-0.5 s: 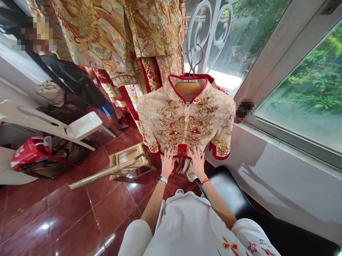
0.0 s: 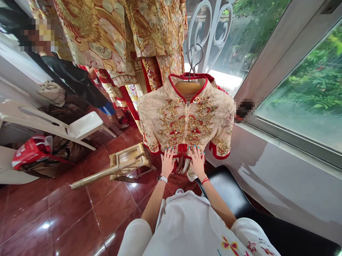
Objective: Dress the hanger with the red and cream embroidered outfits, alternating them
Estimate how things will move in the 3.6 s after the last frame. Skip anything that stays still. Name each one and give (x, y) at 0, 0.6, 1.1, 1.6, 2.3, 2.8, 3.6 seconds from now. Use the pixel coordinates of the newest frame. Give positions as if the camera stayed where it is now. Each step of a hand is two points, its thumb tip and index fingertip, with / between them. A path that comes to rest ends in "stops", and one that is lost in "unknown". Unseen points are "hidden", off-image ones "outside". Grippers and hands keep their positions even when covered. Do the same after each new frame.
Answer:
left hand: (171, 162)/(173, 150) (171, 163)/(173, 150) (171, 164)/(172, 152) (171, 169)/(169, 155) (165, 154)/(161, 158) (181, 132)/(184, 127) (182, 115)/(189, 116)
right hand: (194, 161)/(189, 150) (194, 162)/(189, 151) (195, 164)/(190, 153) (196, 167)/(192, 157) (200, 155)/(204, 157) (193, 122)/(192, 122) (188, 121)/(190, 126)

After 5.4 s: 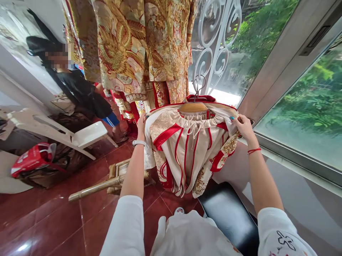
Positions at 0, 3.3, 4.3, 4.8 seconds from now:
cream embroidered jacket: (192, 114) (298, 250) stops
left hand: (150, 116)/(149, 117) (194, 171)/(195, 168) (178, 186)/(179, 177) (198, 130)/(200, 129)

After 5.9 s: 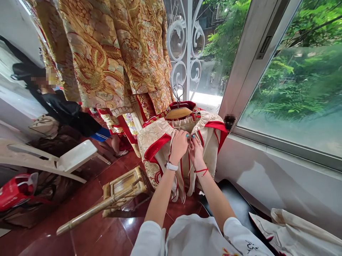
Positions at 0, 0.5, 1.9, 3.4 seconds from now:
left hand: (185, 137)/(189, 137) (186, 138)/(190, 137) (180, 144)/(184, 146) (153, 131)/(160, 121)
right hand: (192, 138)/(192, 137) (190, 137)/(195, 135) (190, 154)/(196, 156) unknown

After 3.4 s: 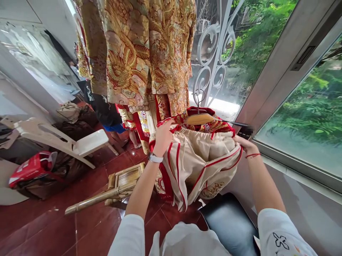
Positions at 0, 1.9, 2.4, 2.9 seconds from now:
cream skirt with red trim: (197, 160) (269, 239) stops
light wooden hanger: (199, 119) (199, 119) (204, 116) (220, 132)
left hand: (167, 132)/(174, 124) (170, 158)/(172, 151) (166, 133)/(168, 129) (175, 141)/(178, 136)

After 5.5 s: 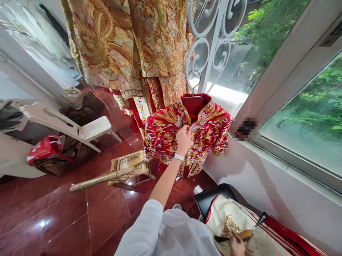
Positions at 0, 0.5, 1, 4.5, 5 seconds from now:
red embroidered jacket: (190, 137) (195, 136) (194, 144) (260, 240) (260, 240)
red embroidered skirt: (165, 171) (165, 171) (165, 171) hidden (184, 137)
left hand: (191, 129)/(191, 130) (192, 187)/(193, 193) unknown
right hand: (229, 233)/(229, 238) (210, 184)/(211, 179) (202, 156)/(204, 149) unknown

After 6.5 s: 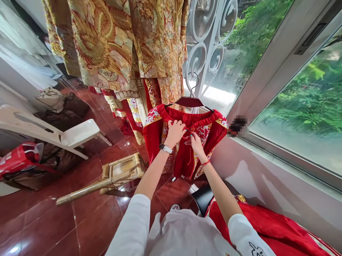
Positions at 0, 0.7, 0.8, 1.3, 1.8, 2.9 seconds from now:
left hand: (186, 129)/(186, 127) (187, 136)/(190, 135) (188, 137)/(190, 135) (187, 139)/(190, 139) (180, 146)/(183, 147) (167, 120)/(162, 110)
right hand: (189, 136)/(187, 134) (189, 137)/(191, 138) (190, 137)/(190, 139) (191, 142)/(192, 145) (190, 162)/(192, 167) (204, 116)/(216, 107)

